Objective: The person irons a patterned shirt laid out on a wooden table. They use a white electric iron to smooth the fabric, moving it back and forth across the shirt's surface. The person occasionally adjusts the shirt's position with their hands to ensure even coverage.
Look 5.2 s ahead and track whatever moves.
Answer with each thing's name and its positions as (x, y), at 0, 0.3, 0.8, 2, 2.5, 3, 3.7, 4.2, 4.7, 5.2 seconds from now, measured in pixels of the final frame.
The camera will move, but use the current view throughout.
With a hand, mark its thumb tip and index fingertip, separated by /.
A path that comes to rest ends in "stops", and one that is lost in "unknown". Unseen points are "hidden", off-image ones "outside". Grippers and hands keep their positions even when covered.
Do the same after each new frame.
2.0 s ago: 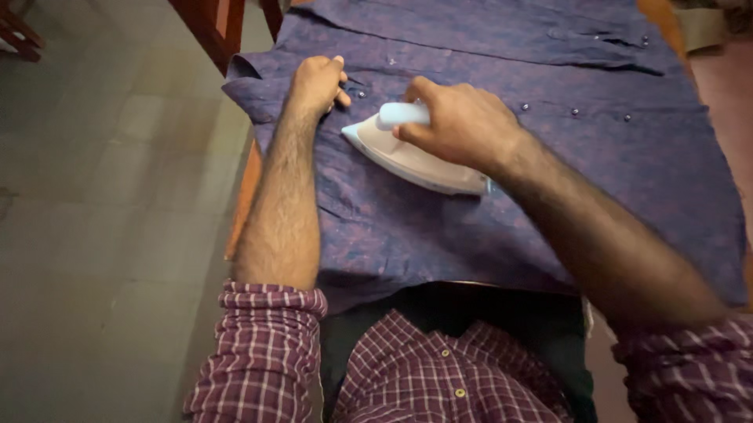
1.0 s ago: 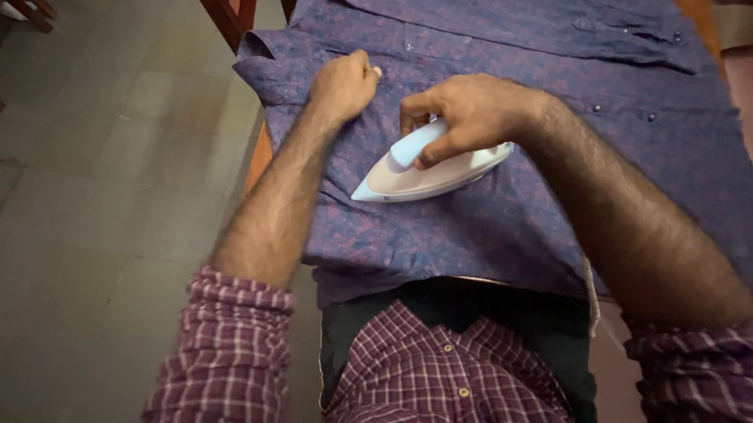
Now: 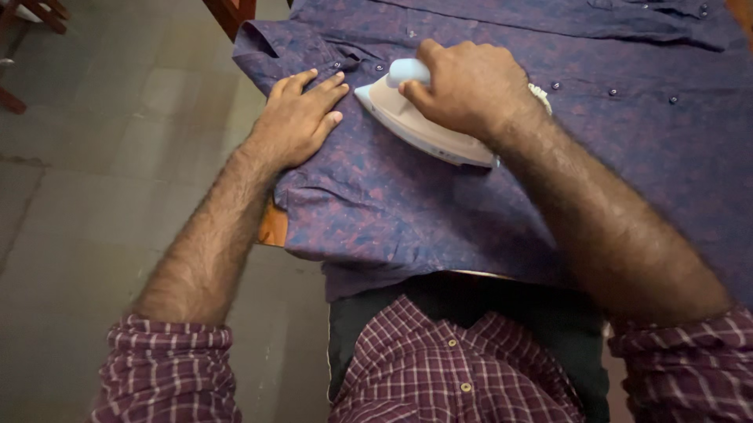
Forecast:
white and blue electric iron: (428, 120) (431, 137) (469, 171) (666, 225) (739, 172) outside (583, 4) outside (548, 19) (548, 19)
left hand: (339, 118)/(343, 87) (337, 121)/(342, 89) (337, 120)/(342, 88) (332, 116)/(338, 85) (332, 118)/(338, 86) (334, 118)/(340, 86) (332, 120)/(338, 88) (331, 120)/(335, 89) (343, 86)/(344, 72) (361, 69)/(358, 60)
right hand: (410, 88)/(434, 62) (409, 117)/(421, 88) (426, 164)/(433, 136) (644, 192)/(654, 183) (732, 125)/outside outside (644, 10)/(636, 19) outside (520, 37)/(532, 25) (485, 90)/(485, 71)

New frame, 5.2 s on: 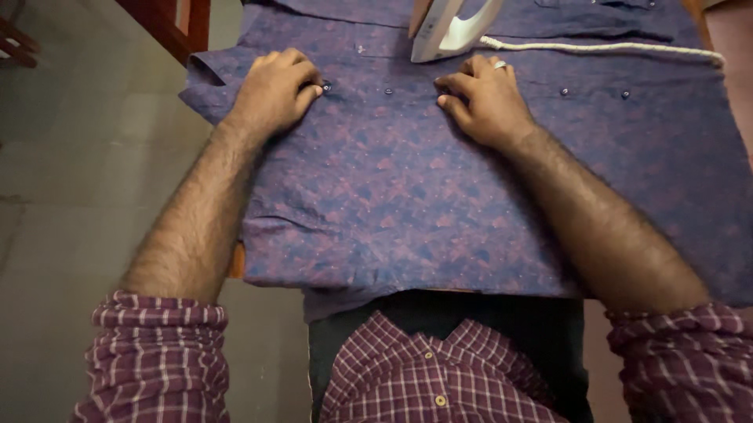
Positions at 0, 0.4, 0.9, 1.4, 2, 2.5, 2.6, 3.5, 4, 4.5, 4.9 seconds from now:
purple patterned shirt: (482, 143) (482, 143) (482, 143) (488, 150) (491, 158) (491, 150) (489, 149) (483, 146) (482, 138) (485, 144) (486, 147)
left hand: (319, 92)/(315, 83) (315, 82)/(308, 61) (290, 229)/(297, 216) (263, 333)/(255, 316) (303, 274)/(290, 265) (395, 78)/(357, 29) (363, 131)/(339, 118) (316, 171)/(298, 184) (320, 147)/(308, 156) (331, 141)/(318, 141) (331, 144)/(318, 145)
right hand: (442, 103)/(440, 84) (443, 99)/(443, 71) (373, 380)/(350, 335) (356, 371)/(322, 320) (405, 280)/(398, 232) (476, 98)/(464, 89) (493, 105)/(484, 59) (733, 79)/(694, 52) (713, 98)/(728, 78) (447, 232)/(431, 221) (427, 240)/(415, 227)

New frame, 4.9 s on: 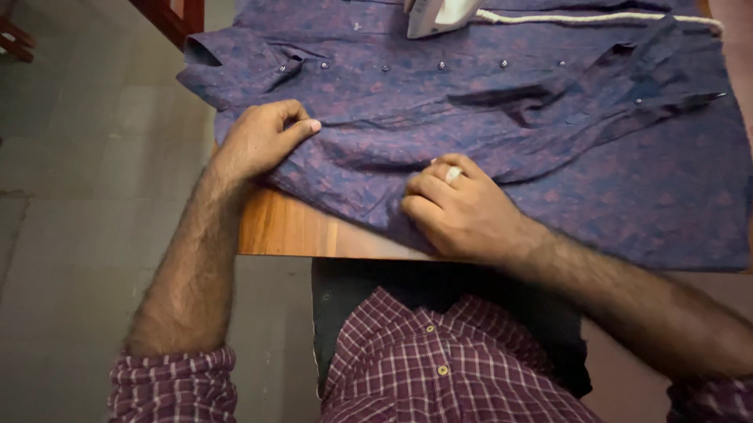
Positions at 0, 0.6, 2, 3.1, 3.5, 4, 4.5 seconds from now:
purple patterned shirt: (476, 122) (480, 121) (475, 115) (472, 116) (464, 112) (481, 115) (482, 118)
left hand: (316, 124)/(303, 126) (319, 132)/(299, 135) (400, 244)/(417, 170) (401, 245)/(414, 170) (442, 193)/(440, 151) (556, 178)/(570, 129) (628, 119)/(626, 98)
right hand: (417, 217)/(405, 204) (413, 249)/(391, 234) (699, 94)/(706, 80) (735, 40)/(738, 33) (715, 106)/(728, 101) (707, 85)/(714, 76) (706, 87)/(741, 66)

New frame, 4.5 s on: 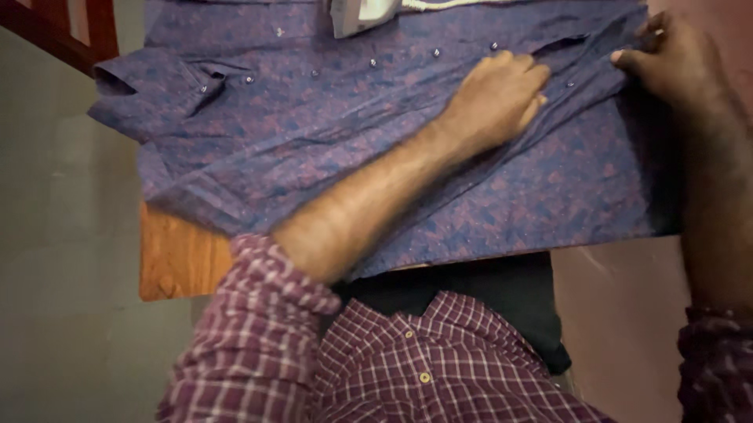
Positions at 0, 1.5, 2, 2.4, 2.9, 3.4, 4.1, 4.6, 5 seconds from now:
left hand: (540, 104)/(535, 84) (564, 74)/(562, 59) (572, 104)/(567, 76) (566, 132)/(568, 75) (566, 137)/(574, 86) (563, 135)/(564, 85) (568, 140)/(571, 91) (425, 156)/(420, 93) (387, 183)/(369, 118)
right hand: (615, 61)/(644, 36) (573, 85)/(584, 72) (625, 56)/(642, 43) (635, 46)/(652, 33) (626, 52)/(629, 41) (600, 73)/(623, 49) (568, 65)/(570, 20) (542, 86)/(552, 25) (483, 119)/(479, 50)

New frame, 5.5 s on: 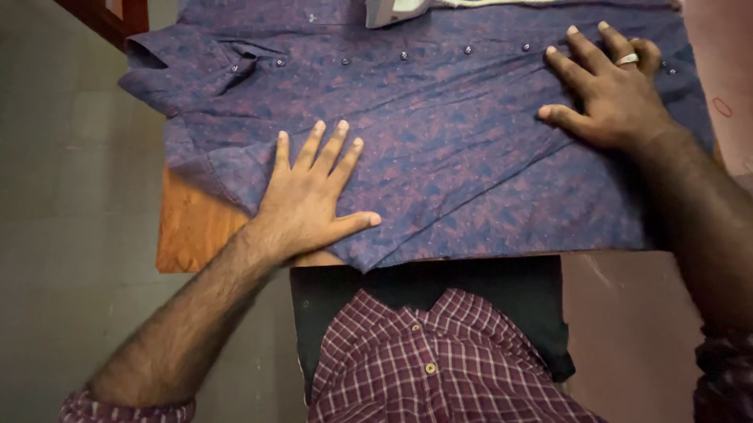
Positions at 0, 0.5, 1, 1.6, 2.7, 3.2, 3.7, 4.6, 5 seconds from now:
white and blue electric iron: (395, 11) (395, 11) (395, 11) (395, 11) (395, 11) hidden hidden (423, 148) (497, 116)
left hand: (375, 222)/(354, 142) (365, 229)/(341, 148) (363, 233)/(337, 150) (361, 220)/(329, 145) (366, 230)/(331, 144) (372, 241)/(345, 159) (356, 227)/(303, 146) (340, 210)/(291, 157) (340, 212)/(291, 156)
right hand: (542, 114)/(552, 51) (559, 80)/(568, 42) (562, 80)/(586, 24) (519, 117)/(524, 58) (523, 32)/outside unknown

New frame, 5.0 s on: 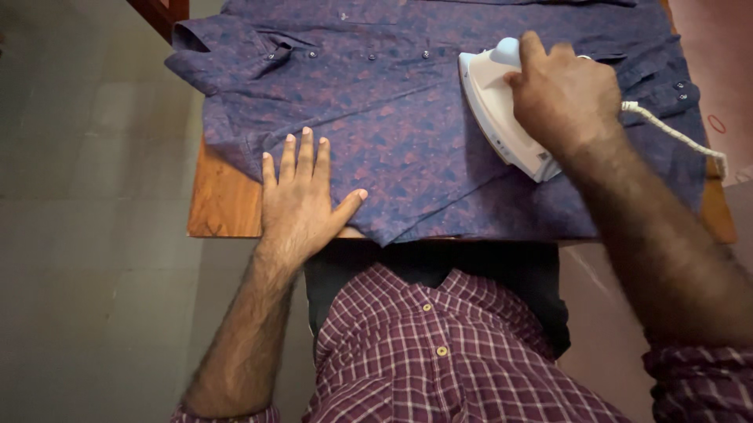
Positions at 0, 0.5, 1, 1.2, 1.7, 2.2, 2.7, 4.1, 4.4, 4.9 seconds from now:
white and blue electric iron: (513, 113) (512, 113) (438, 180) (447, 177) (574, 146) (640, 133) (580, 95) (523, 76) (518, 75) (527, 77)
left hand: (362, 195)/(319, 141) (364, 196)/(318, 138) (391, 230)/(350, 147) (389, 232)/(350, 147) (390, 232)/(350, 148) (391, 231)/(351, 147) (392, 232)/(352, 148) (391, 231)/(346, 145) (388, 206)/(346, 134) (366, 138)/(336, 75)
right hand: (505, 77)/(531, 52) (510, 73)/(529, 31) (431, 163)/(436, 111) (442, 173)/(443, 123) (575, 133)/(599, 101) (644, 119)/(668, 98) (585, 72)/(604, 52) (525, 48)/(552, 30) (523, 51)/(544, 32) (518, 50)/(541, 31)

